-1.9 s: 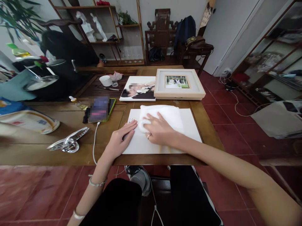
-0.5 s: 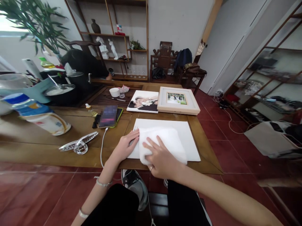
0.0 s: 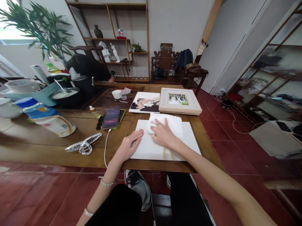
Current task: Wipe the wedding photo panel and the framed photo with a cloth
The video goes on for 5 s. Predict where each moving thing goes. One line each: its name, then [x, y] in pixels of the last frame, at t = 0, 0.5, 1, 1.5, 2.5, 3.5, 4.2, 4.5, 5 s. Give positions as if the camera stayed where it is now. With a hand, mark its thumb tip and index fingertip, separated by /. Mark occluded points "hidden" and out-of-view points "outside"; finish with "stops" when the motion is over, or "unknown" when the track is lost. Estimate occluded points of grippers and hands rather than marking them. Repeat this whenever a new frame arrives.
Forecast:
white cloth: [167, 125] [165, 142] [164, 129] [166, 132] [161, 126] [159, 124] [193, 150] [186, 129] [196, 153]
left hand: [142, 138]/[146, 134] [142, 138]/[146, 134] [142, 138]/[146, 134] [143, 139]/[146, 134] [137, 137]/[140, 126] [142, 139]/[146, 135] stops
right hand: [153, 135]/[150, 133] [152, 161]/[148, 158] [150, 140]/[146, 137] [152, 141]/[149, 138] [144, 136]/[142, 133] [148, 123]/[148, 124] [190, 164]/[189, 169] [179, 131]/[179, 133] [194, 172]/[195, 178]

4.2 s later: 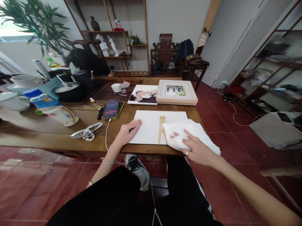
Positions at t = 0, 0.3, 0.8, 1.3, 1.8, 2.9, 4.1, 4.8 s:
white cloth: [186, 135] [181, 118] [189, 137] [182, 115] [189, 140] [170, 120] [162, 113] [165, 115]
right hand: [183, 148]/[183, 152] [175, 119]/[175, 122] [186, 154]/[187, 158] [177, 116]/[176, 118] [188, 151]/[189, 155] [159, 127]/[158, 128] [149, 120]/[147, 119] [150, 118]/[149, 117]

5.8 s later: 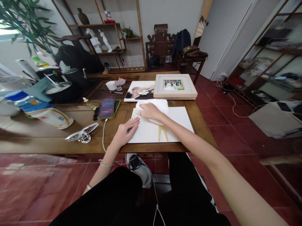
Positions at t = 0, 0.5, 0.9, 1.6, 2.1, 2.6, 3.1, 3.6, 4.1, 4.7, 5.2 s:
white cloth: [153, 109] [172, 109] [185, 118] [181, 109] [194, 139] [177, 112] [174, 129] [167, 111] [164, 127] [161, 118] [164, 119]
right hand: [141, 112]/[141, 113] [163, 109]/[163, 111] [179, 126]/[179, 129] [176, 109]/[175, 111] [190, 155]/[192, 160] [168, 111]/[169, 115] [169, 143]/[168, 147] [156, 115]/[155, 117] [153, 142]/[152, 144] [148, 130]/[147, 130] [151, 130]/[150, 130]

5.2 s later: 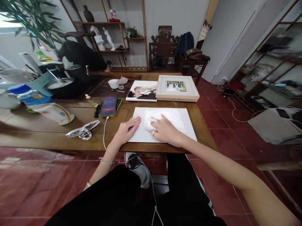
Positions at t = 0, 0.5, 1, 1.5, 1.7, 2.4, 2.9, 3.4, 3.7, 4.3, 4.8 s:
white cloth: [165, 120] [151, 117] [166, 115] [150, 108] [164, 110] [190, 134] [182, 110] [191, 137] [186, 124] [178, 126] [172, 113]
left hand: [140, 125]/[143, 121] [132, 122]/[136, 111] [140, 127]/[144, 121] [140, 126]/[144, 122] [140, 126]/[144, 122] [140, 126]/[143, 118] stops
right hand: [153, 130]/[151, 130] [140, 131]/[139, 132] [152, 121]/[151, 121] [139, 112]/[139, 112] [155, 111]/[156, 113] [184, 149]/[184, 153] [177, 109]/[176, 110] [186, 147]/[190, 151] [181, 127]/[185, 129] [170, 137]/[168, 139] [163, 117]/[163, 119]

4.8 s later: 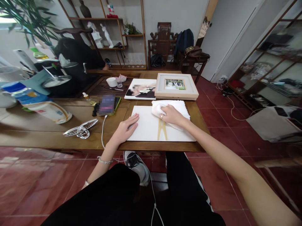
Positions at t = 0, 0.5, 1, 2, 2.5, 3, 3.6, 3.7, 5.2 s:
white cloth: [171, 111] [170, 132] [162, 109] [161, 109] [159, 130] [151, 111] [180, 110] [183, 111] [193, 138]
left hand: [139, 124]/[141, 117] [139, 124]/[142, 117] [139, 124]/[141, 117] [136, 121]/[139, 115] [131, 120]/[137, 112] [138, 124]/[142, 120] stops
right hand: [162, 116]/[162, 117] [157, 148]/[151, 146] [148, 116]/[147, 115] [145, 116]/[144, 114] [144, 147]/[143, 146] [139, 113]/[138, 114] [171, 110]/[170, 113] [174, 112]/[174, 115] [188, 145]/[193, 149]

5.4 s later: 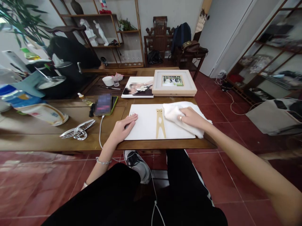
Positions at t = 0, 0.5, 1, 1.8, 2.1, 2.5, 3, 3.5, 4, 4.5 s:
white cloth: [184, 116] [190, 130] [180, 110] [184, 122] [171, 109] [169, 128] [165, 108] [164, 124] [158, 119] [166, 111]
right hand: [179, 116]/[181, 119] [184, 136]/[190, 139] [177, 109]/[179, 110] [181, 123]/[185, 126] [164, 107]/[164, 110] [164, 147]/[164, 152] [154, 110]/[154, 113] [151, 139]/[149, 139] [144, 133]/[141, 132] [150, 115]/[150, 116]

